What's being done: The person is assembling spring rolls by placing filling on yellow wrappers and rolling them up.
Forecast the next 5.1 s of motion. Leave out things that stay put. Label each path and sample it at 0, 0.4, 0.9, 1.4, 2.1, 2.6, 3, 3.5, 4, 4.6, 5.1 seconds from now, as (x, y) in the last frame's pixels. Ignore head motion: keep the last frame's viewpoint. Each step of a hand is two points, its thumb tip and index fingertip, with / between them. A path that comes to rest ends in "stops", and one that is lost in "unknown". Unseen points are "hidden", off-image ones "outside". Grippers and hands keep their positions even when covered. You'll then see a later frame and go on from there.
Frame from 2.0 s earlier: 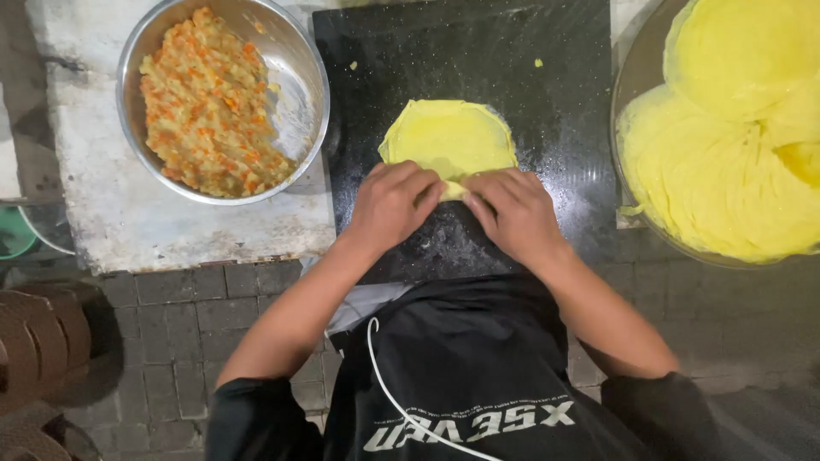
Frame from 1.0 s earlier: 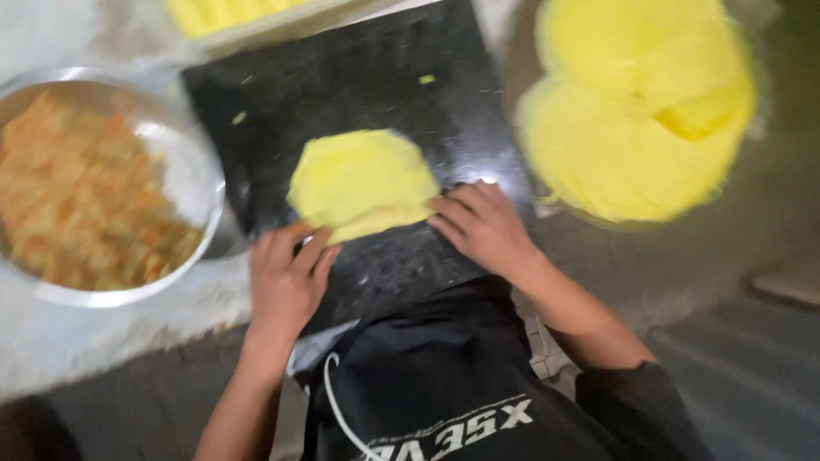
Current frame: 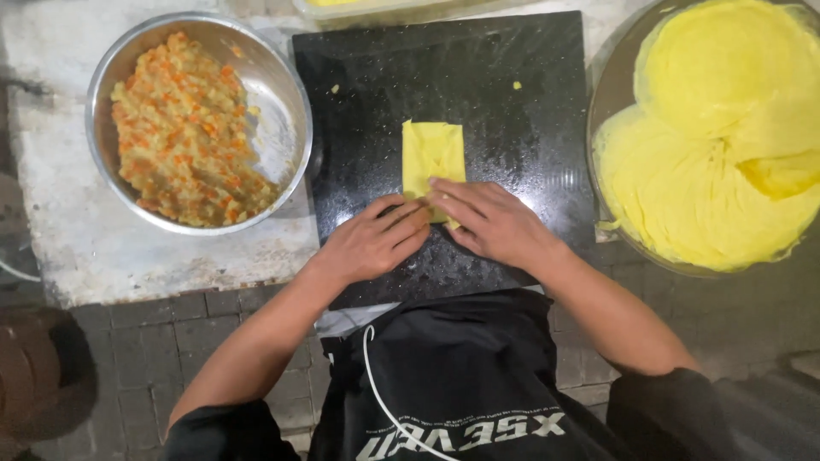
yellow spring roll wrapper: (433, 169) (434, 158) (428, 164) (433, 162) (425, 158) (428, 142) (426, 141) (424, 139) (424, 123) (413, 107) (406, 138)
left hand: (423, 235)/(433, 226) (429, 214)/(442, 194) (418, 205)/(393, 176) (425, 211)/(426, 192) (419, 188)/(415, 180) (417, 159)/(413, 131) (423, 169)/(415, 138) (406, 151)/(398, 132) (412, 121)/(409, 105) (386, 90)/(387, 67) (428, 192)/(393, 86)
right hand: (444, 223)/(429, 199) (436, 206)/(429, 176) (456, 209)/(460, 190) (456, 202)/(443, 186) (432, 164)/(421, 141) (447, 186)/(455, 141) (446, 164)/(447, 143) (444, 136)/(444, 130) (436, 135)/(432, 120) (418, 130)/(408, 90) (379, 150)/(376, 129)

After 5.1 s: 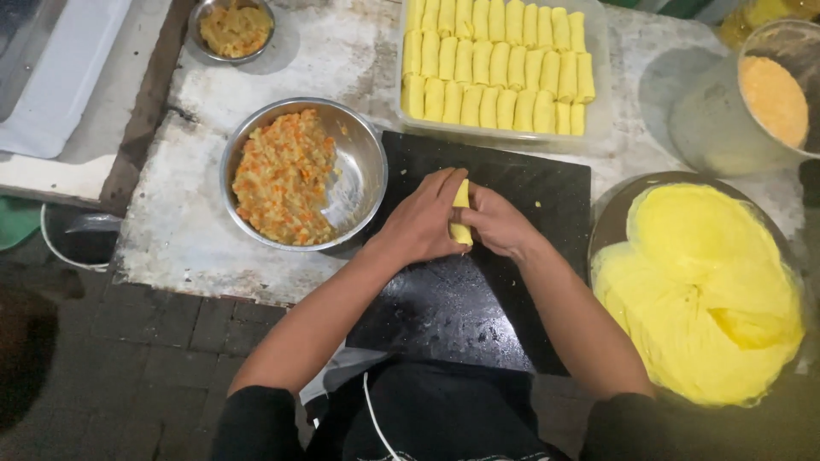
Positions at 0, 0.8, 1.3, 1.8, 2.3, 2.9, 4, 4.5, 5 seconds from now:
yellow spring roll wrapper: (460, 213) (561, 167) (563, 106) stops
yellow spring roll wrapper: hidden hidden hidden hidden (716, 233) (724, 233) (702, 230) (575, 274) (471, 265)
left hand: (469, 255)/(464, 173) (479, 275)/(468, 182) (458, 265)/(451, 216) (460, 260)/(458, 217) (475, 270)/(478, 233) (661, 225)/(674, 208) (680, 206)/(678, 210) (565, 224)/(577, 221) (452, 204)/(455, 200)
right hand: (441, 214)/(441, 199) (550, 153)/(555, 152) (554, 114)/(580, 97) (559, 143)/(529, 122) (740, 240)/(747, 237) (735, 246)/(725, 249) (698, 255)/(698, 242) (610, 266)/(602, 256) (502, 230)/(499, 220)

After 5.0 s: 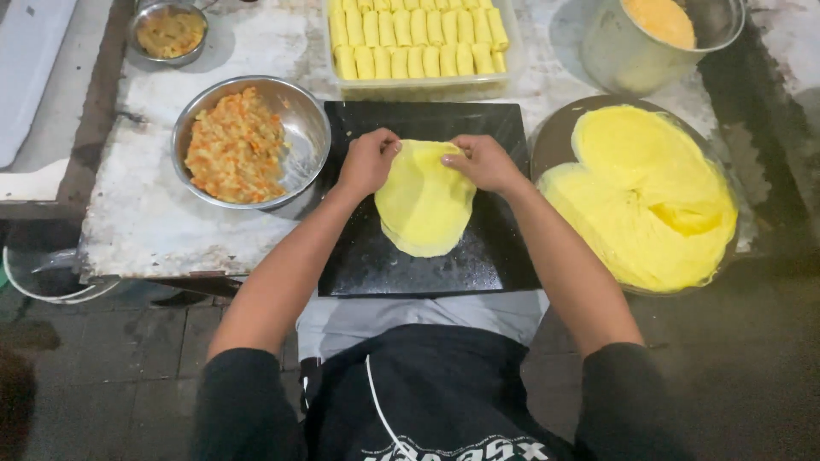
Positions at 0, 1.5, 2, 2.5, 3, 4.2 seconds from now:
portion of vegetable filling: hidden hidden hidden hidden (230, 136) (410, 202)
left hand: (396, 143)/(399, 141) (395, 218)/(394, 214) (388, 233)/(385, 230) (376, 224)/(367, 207) (340, 232)/(338, 216) (407, 217)/(415, 197)
right hand: (444, 157)/(441, 151) (418, 223)/(419, 223) (408, 250)/(410, 244) (421, 243)/(415, 229) (246, 147)/(226, 137) (417, 217)/(411, 204)

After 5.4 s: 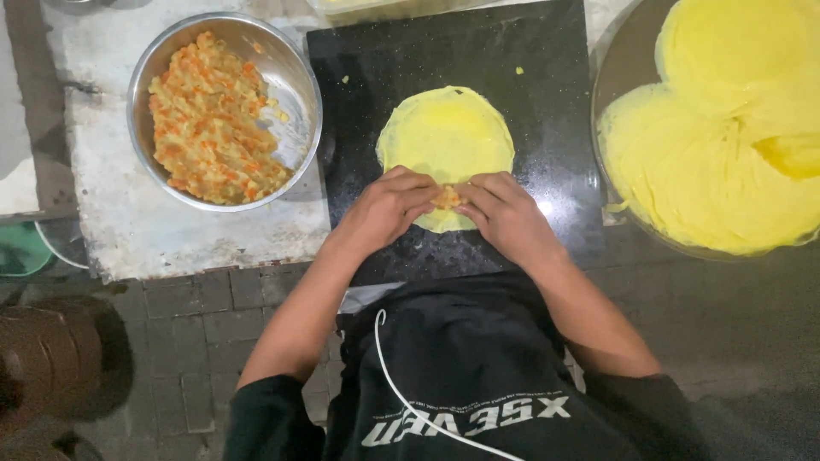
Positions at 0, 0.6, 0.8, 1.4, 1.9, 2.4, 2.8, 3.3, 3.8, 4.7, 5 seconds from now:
yellow spring roll wrapper: (446, 151) (446, 151) (446, 151) (446, 151) (446, 151) (446, 151) (446, 151) (446, 151) (446, 151) (440, 172) (445, 156)
left hand: (433, 208)/(441, 195) (463, 215)/(468, 193) (447, 211)/(450, 191) (423, 206)/(428, 195) (421, 208)/(429, 199) (415, 205)/(419, 191) (413, 211)/(411, 206) (417, 210)/(416, 202) (423, 216)/(422, 200) (425, 239)/(427, 228) (441, 218)/(428, 227)
right hand: (457, 208)/(459, 193) (461, 209)/(460, 197) (461, 209)/(463, 201) (470, 209)/(469, 202) (471, 203)/(470, 200) (482, 202)/(472, 203) (484, 196)/(481, 196) (470, 204)/(466, 196) (468, 204)/(466, 195) (348, 125)/(329, 125) (469, 225)/(469, 214)

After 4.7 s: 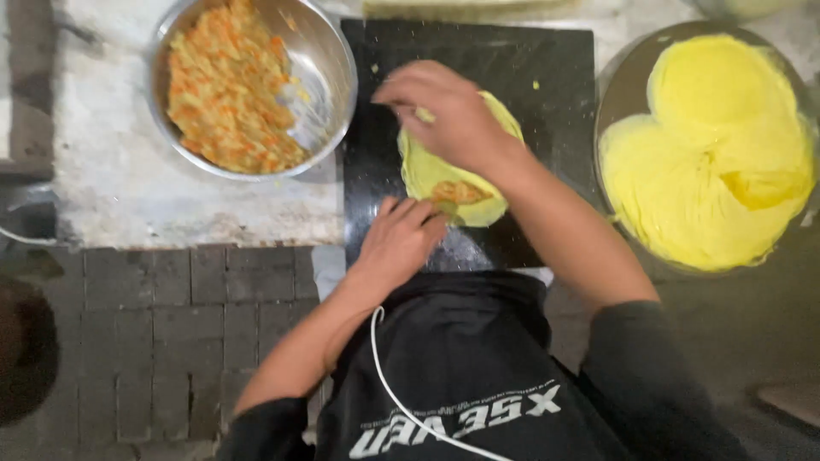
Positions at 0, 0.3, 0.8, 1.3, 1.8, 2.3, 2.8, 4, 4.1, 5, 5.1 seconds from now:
yellow spring roll wrapper: (455, 169) (462, 154) (468, 142) (457, 138) (459, 142) (468, 143) (459, 140) (462, 124) (462, 123) (458, 114) (458, 110)
portion of vegetable filling: (459, 193) (459, 193) (471, 180) hidden hidden hidden hidden hidden hidden hidden hidden
left hand: (443, 228)/(446, 218) (458, 211)/(444, 218) (463, 185)/(453, 186) (438, 181)/(440, 171) (436, 199)/(434, 182) (420, 184)/(423, 174) (444, 201)/(450, 195) (458, 157)/(451, 140) (457, 142)/(448, 135) (454, 134)/(453, 109) (449, 120)/(443, 103)
right hand: (394, 104)/(377, 100) (487, 218)/(489, 207) (474, 195)/(486, 196) (485, 182)/(471, 168) (483, 199)/(477, 180) (516, 183)/(514, 176) (463, 199)/(461, 176) (476, 162)/(481, 147) (482, 145)/(484, 138) (471, 126)/(472, 103) (476, 113)/(475, 94)

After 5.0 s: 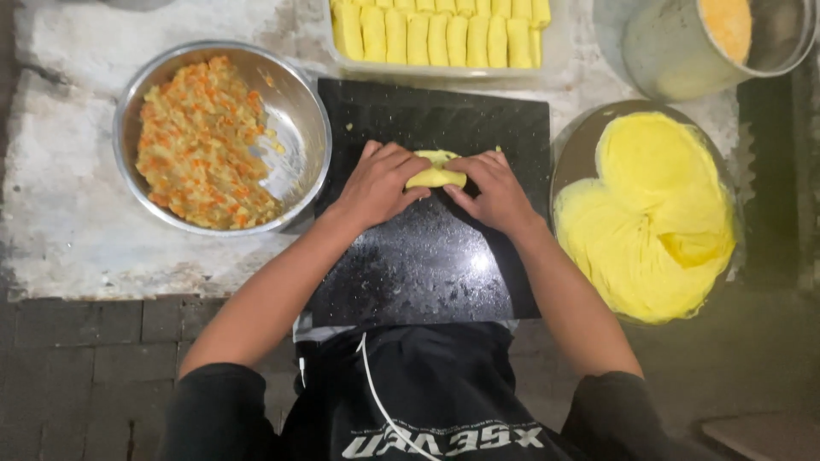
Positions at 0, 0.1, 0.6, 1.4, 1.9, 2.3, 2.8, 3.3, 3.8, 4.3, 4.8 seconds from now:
yellow spring roll wrapper: (434, 172) (434, 168) (433, 159) (566, 39) (552, 46) (542, 50) stops
left hand: (430, 192)/(430, 170) (426, 179)/(421, 164) (429, 168)/(427, 146) (396, 227)/(397, 196) (394, 226)/(393, 201) (414, 234)/(418, 216) (606, 250)/(616, 241) (631, 231)/(634, 212) (627, 212)/(624, 202) (671, 212)/(667, 196) (667, 184)/(666, 185)
right hand: (446, 186)/(447, 166) (451, 175)/(450, 158) (430, 175)/(434, 147) (573, 37)/(583, 17) (542, 38)/(539, 54) (616, 153)/(619, 144) (682, 289)/(690, 278) (710, 213)/(698, 217) (706, 200)/(722, 214) (686, 190)/(676, 199) (703, 197)/(704, 181)

